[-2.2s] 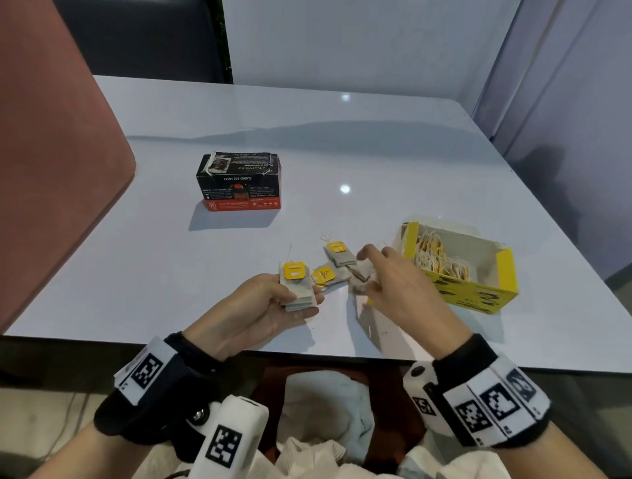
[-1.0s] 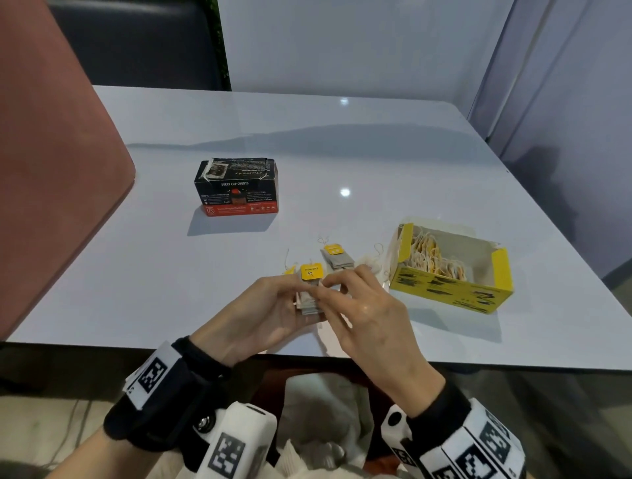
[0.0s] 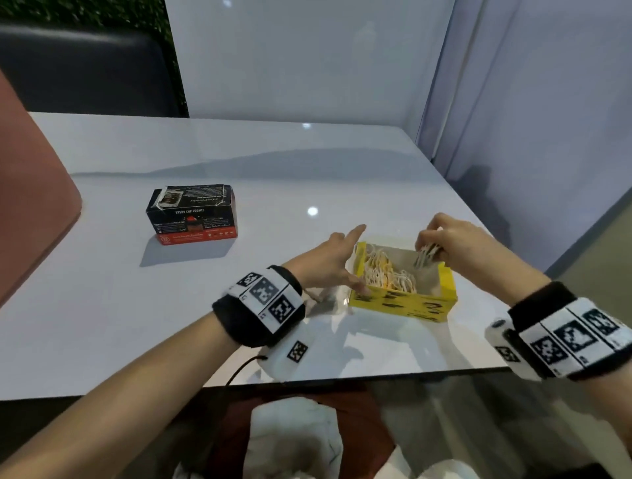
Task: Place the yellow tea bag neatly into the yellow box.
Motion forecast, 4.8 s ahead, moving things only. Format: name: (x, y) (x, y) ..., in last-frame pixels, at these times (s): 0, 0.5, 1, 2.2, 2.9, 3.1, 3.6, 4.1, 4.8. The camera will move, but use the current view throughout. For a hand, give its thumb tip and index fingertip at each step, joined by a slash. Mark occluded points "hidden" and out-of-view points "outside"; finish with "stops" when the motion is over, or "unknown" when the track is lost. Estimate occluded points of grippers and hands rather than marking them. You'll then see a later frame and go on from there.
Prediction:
stack of yellow-tagged tea bags: (427, 256) (402, 270) (403, 271) hidden hidden hidden hidden hidden hidden
yellow-tagged tea bag: (250, 301) (250, 301) (250, 301) (250, 301) (258, 299) (258, 304) (248, 270) (236, 278) (253, 302)
yellow-tagged tea bag: (286, 301) (286, 301) (286, 301) (286, 301) (281, 306) (281, 300) (300, 276) (287, 274) (263, 293)
left hand: (372, 293)/(365, 224) (369, 298)/(369, 245) (370, 298)/(368, 244) (251, 269)/(259, 258) (260, 311)/(258, 283) (261, 314)/(259, 290) (248, 267)/(253, 269) (244, 278)/(256, 281) (245, 265)/(273, 288)
right hand: (442, 254)/(418, 253) (409, 272)/(386, 265) (412, 276)/(404, 271) (362, 257)/(358, 254) (286, 288)/(284, 284) (283, 301)/(286, 283) (294, 274)/(303, 265) (289, 270)/(289, 262) (262, 290)/(267, 272)

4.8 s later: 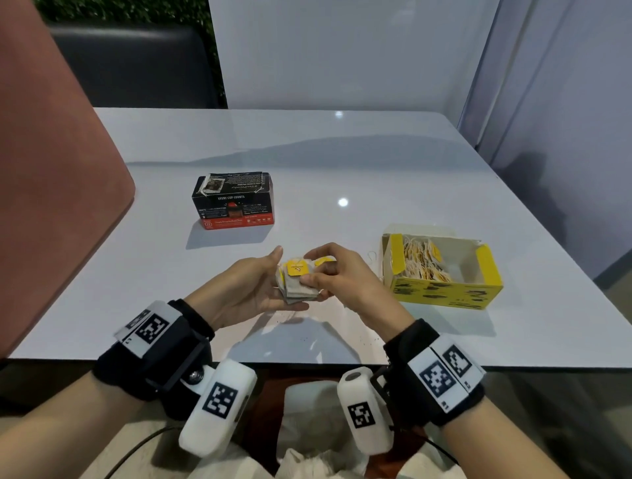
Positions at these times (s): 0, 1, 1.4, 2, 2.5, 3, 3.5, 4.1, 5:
yellow-tagged tea bag: (293, 284) (292, 281) (277, 276) (281, 285) (293, 286) hidden hidden hidden hidden
yellow-tagged tea bag: (300, 278) (293, 274) (276, 268) (280, 277) (294, 282) hidden hidden hidden hidden
yellow-tagged tea bag: (325, 262) (325, 263) (325, 264) (292, 244) (292, 274) hidden hidden hidden hidden
small bundle of tea bags: hidden hidden hidden hidden (294, 280) (356, 237) (464, 256) (457, 260) hidden
left hand: (284, 250)/(310, 273) (300, 255)/(319, 269) (286, 273)/(295, 263) (263, 235)/(300, 258) (302, 270)/(314, 264) (349, 243)/(314, 165) (426, 281)/(420, 240) (419, 281)/(399, 246) (356, 260)/(346, 245)
right hand: (300, 274)/(305, 257) (293, 268)/(302, 269) (334, 245)/(331, 252) (290, 243)/(299, 230) (293, 273)/(293, 253) (356, 246)/(328, 221) (475, 253)/(451, 258) (472, 249)/(449, 236) (448, 235)/(442, 230)

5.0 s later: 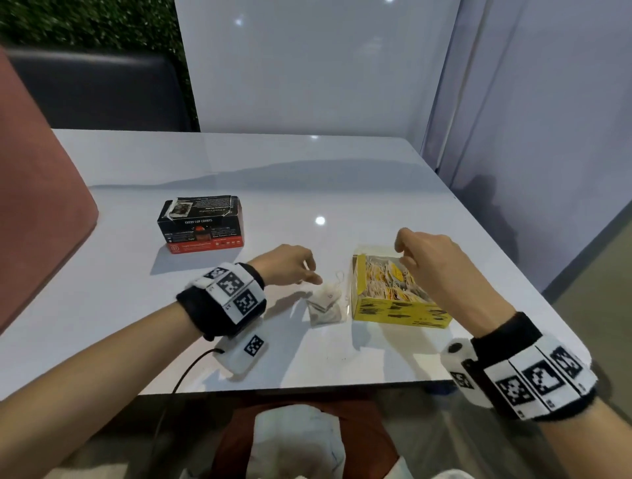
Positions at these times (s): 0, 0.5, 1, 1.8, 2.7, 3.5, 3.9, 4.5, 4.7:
yellow tea box: (399, 291) (399, 291) (399, 291) (399, 291) (399, 291) (399, 291) (376, 296) (299, 310) (293, 314)
yellow-tagged tea bag: (324, 298) (321, 287) (259, 280) (282, 301) (422, 262) hidden hidden hidden hidden
yellow-tagged tea bag: (325, 313) (320, 310) (307, 306) (286, 298) (422, 264) hidden hidden hidden hidden
left hand: (323, 281)/(314, 266) (318, 279)/(314, 273) (273, 275)/(277, 279) (290, 296)/(307, 295) (376, 295)/(332, 218) (369, 315)/(341, 231) (341, 318)/(332, 261) (278, 353)/(269, 299) (261, 350)/(261, 305)
right hand: (405, 255)/(400, 250) (330, 316)/(324, 311) (302, 309)/(304, 299) (298, 310)/(299, 309) (429, 252)/(411, 256) (418, 294)/(404, 311) (412, 270)/(399, 268) (344, 316)/(346, 285) (338, 309)/(343, 287)

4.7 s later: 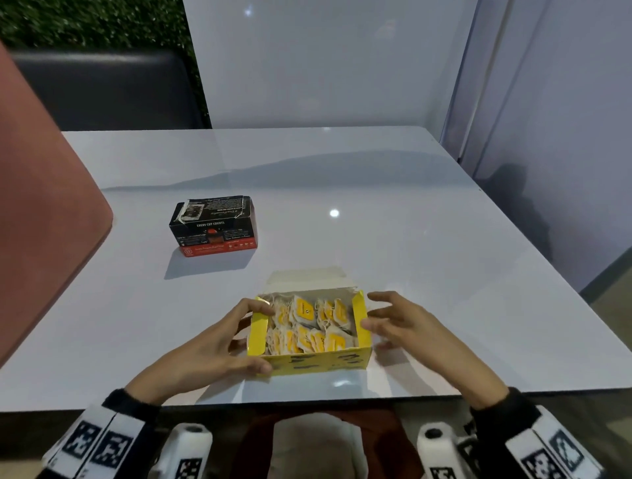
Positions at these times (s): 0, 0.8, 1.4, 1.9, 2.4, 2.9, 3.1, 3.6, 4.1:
yellow tea box: (310, 331) (316, 335) (314, 336) (316, 338) (315, 340) (319, 330) (334, 307) (320, 252) (296, 239)
black and red tea box: (214, 225) (214, 225) (214, 225) (214, 225) (214, 225) (214, 225) (231, 222) (301, 209) (308, 202)
left hand: (277, 365)/(276, 314) (288, 363)/(287, 315) (288, 358)/(268, 312) (293, 368)/(281, 273) (290, 366)/(302, 294) (188, 244)/(183, 187) (205, 229)/(214, 195) (269, 208)/(289, 191) (272, 209)/(289, 198)
right hand: (358, 319)/(362, 293) (351, 245)/(360, 230) (355, 331)/(329, 302) (368, 333)/(328, 310) (348, 358)/(338, 331) (345, 340)/(312, 302) (364, 316)/(327, 290) (342, 260)/(314, 237) (317, 244)/(292, 227)

